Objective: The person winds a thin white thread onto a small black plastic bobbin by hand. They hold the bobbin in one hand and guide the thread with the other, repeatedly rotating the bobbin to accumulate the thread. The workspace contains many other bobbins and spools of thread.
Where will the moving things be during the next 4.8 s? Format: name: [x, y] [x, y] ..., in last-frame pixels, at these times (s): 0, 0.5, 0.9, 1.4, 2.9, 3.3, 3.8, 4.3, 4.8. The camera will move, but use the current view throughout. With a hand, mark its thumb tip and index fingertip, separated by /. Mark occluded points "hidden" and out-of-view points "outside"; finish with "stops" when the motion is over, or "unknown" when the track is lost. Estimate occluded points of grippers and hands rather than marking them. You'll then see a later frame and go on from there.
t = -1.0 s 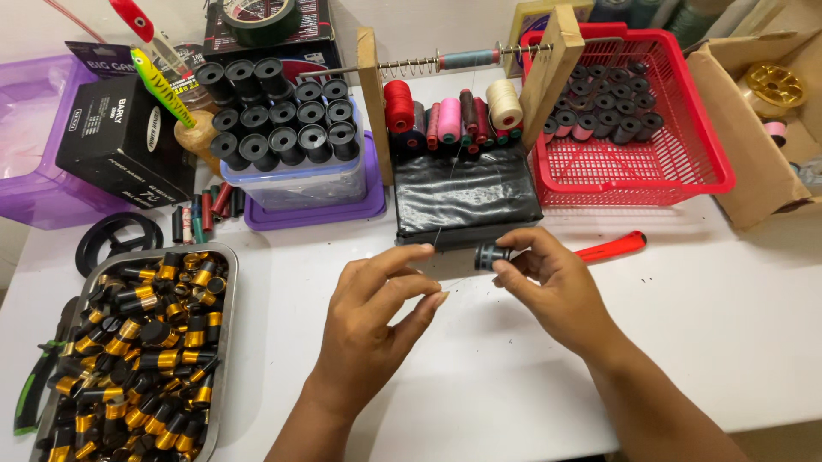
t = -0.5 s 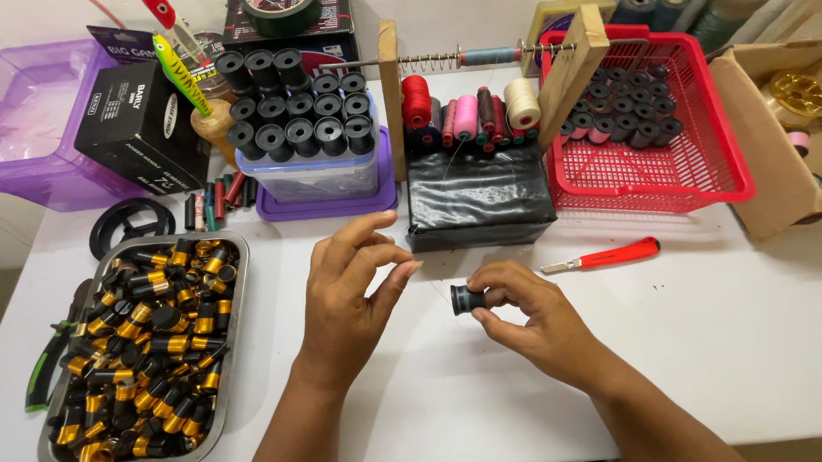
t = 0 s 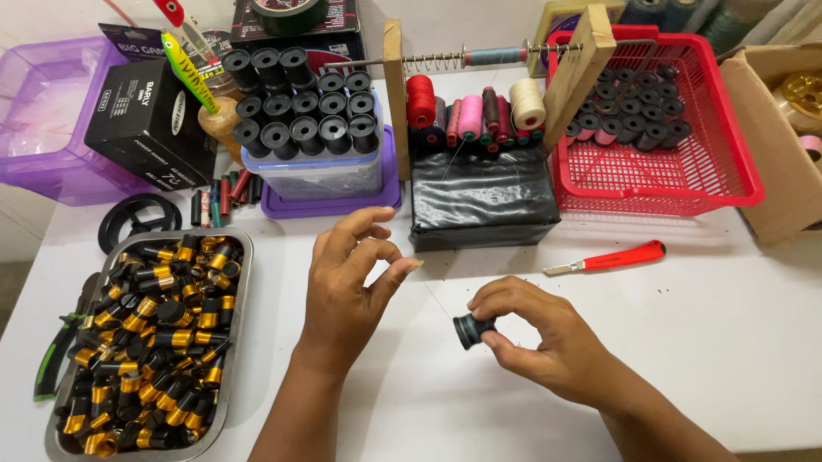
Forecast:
small black plastic bobbin: [474, 330] [533, 386] [645, 384] [660, 213] [466, 310] [484, 356] [590, 336] [591, 238] [548, 235]
thin white thread: [428, 285] [450, 292] [478, 277] [462, 237] [407, 273] [417, 283] [463, 280] [475, 251] [462, 255]
left hand: [415, 260]/[395, 263] [452, 317]/[436, 256] [452, 290]/[430, 234] [495, 311]/[474, 297] [386, 255]/[386, 251] [380, 248]/[384, 246] [454, 291]/[448, 270] [501, 327]/[482, 313] [480, 314]/[477, 315]
right hand: [486, 337]/[476, 319] [553, 389]/[540, 375] [689, 380]/[656, 356] [705, 213]/[683, 208] [475, 324]/[469, 299] [497, 370]/[486, 340] [623, 351]/[602, 309] [616, 247]/[609, 224] [557, 242]/[561, 226]

